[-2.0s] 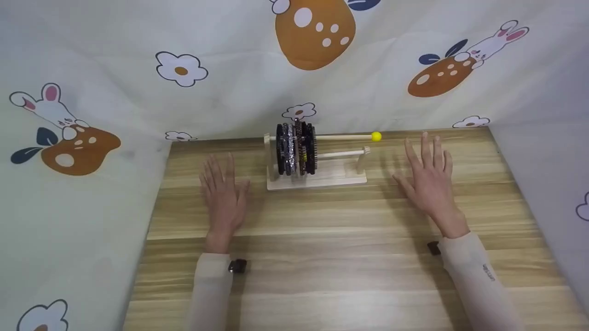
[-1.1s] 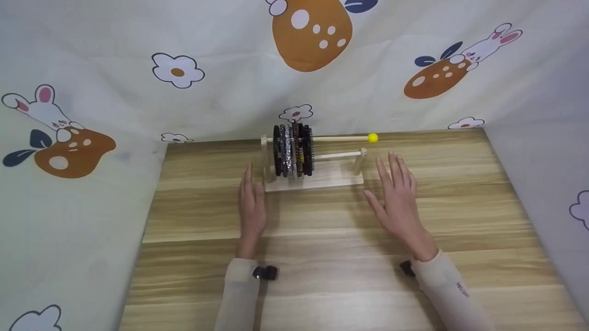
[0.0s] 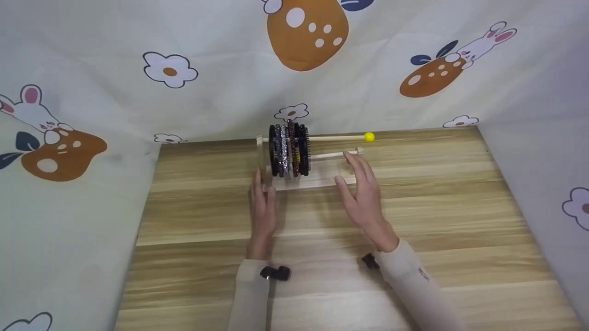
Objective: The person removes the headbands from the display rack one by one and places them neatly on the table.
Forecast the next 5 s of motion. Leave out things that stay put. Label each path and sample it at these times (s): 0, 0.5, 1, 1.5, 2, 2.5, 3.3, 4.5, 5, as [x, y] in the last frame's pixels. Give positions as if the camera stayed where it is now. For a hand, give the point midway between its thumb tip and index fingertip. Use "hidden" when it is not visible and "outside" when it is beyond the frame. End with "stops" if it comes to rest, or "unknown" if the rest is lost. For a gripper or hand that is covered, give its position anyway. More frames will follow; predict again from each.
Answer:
black toothed headband: [306, 150] [306, 150] [306, 150] [306, 149] [307, 147] [313, 145] [323, 144] [331, 140] [337, 137]
right hand: [337, 166] [319, 163] [307, 158] [305, 158] [305, 160] [310, 158] [324, 152] [335, 148] [342, 146]

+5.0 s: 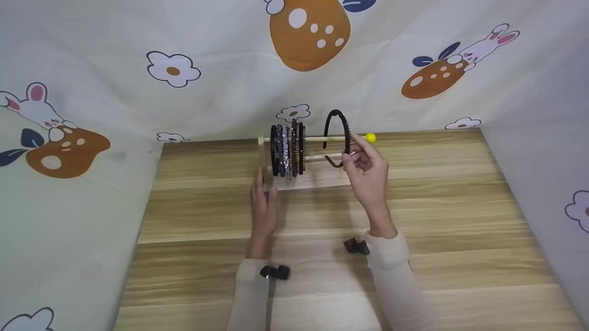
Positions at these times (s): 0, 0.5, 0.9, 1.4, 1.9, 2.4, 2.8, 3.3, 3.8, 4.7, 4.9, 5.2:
black toothed headband: [338, 137] [349, 134] [356, 132] [364, 130] [372, 128] [379, 128] [383, 128] [383, 131] [396, 135] [396, 146] [396, 148] [397, 150]
right hand: [343, 147] [355, 144] [361, 141] [369, 139] [377, 138] [384, 138] [385, 139] [383, 143] [394, 150] [396, 161] [398, 167] [401, 169]

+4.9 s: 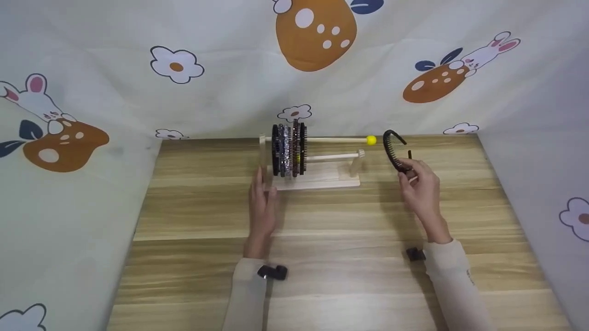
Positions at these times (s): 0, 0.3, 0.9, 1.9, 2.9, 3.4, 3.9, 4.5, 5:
black toothed headband: [396, 151] [397, 153] [391, 158] [383, 170] stops
right hand: [397, 170] [400, 172] [394, 178] [391, 191] [386, 192] [389, 184] [396, 172] [381, 173] [345, 180]

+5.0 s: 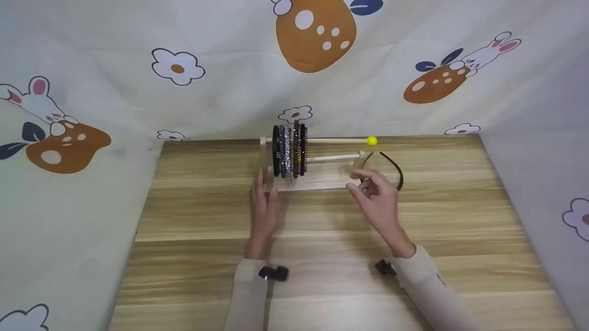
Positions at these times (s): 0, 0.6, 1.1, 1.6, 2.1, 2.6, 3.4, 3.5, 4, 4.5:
black toothed headband: [303, 150] [303, 150] [303, 150] [303, 150] [304, 148] [305, 148] [310, 147] [311, 147] [316, 146] [323, 146]
right hand: [346, 181] [311, 174] [303, 170] [299, 170] [297, 172] [299, 171] [305, 170] [306, 170] [313, 168] [320, 166]

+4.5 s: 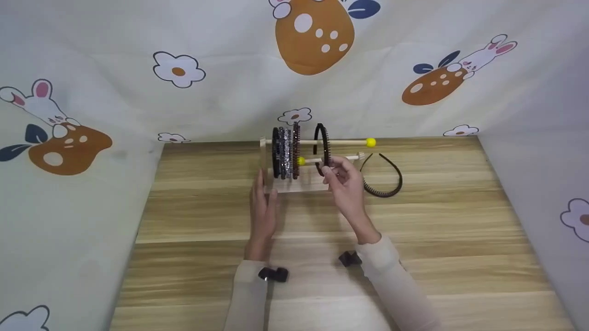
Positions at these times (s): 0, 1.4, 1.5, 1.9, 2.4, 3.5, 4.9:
black toothed headband: [322, 148] [329, 147] [330, 147] [335, 145] [340, 143] [356, 139] [388, 131]
right hand: [319, 167] [330, 164] [330, 164] [335, 162] [339, 159] [356, 154] [389, 145]

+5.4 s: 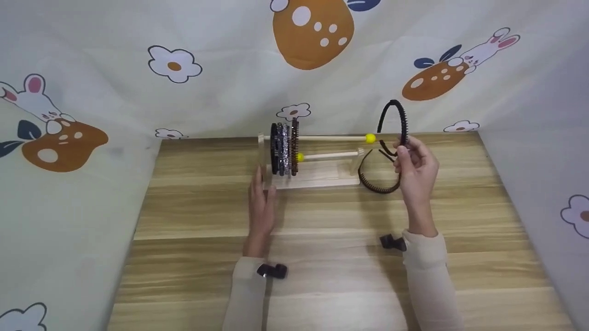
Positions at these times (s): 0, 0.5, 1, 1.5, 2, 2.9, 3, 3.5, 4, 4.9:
black toothed headband: [393, 128] [400, 134] [404, 140] [410, 151] [419, 163] [425, 170] stops
right hand: [395, 145] [404, 153] [411, 160] [417, 175] [424, 189] [432, 193] [432, 193] [432, 193] [430, 195] [430, 189]

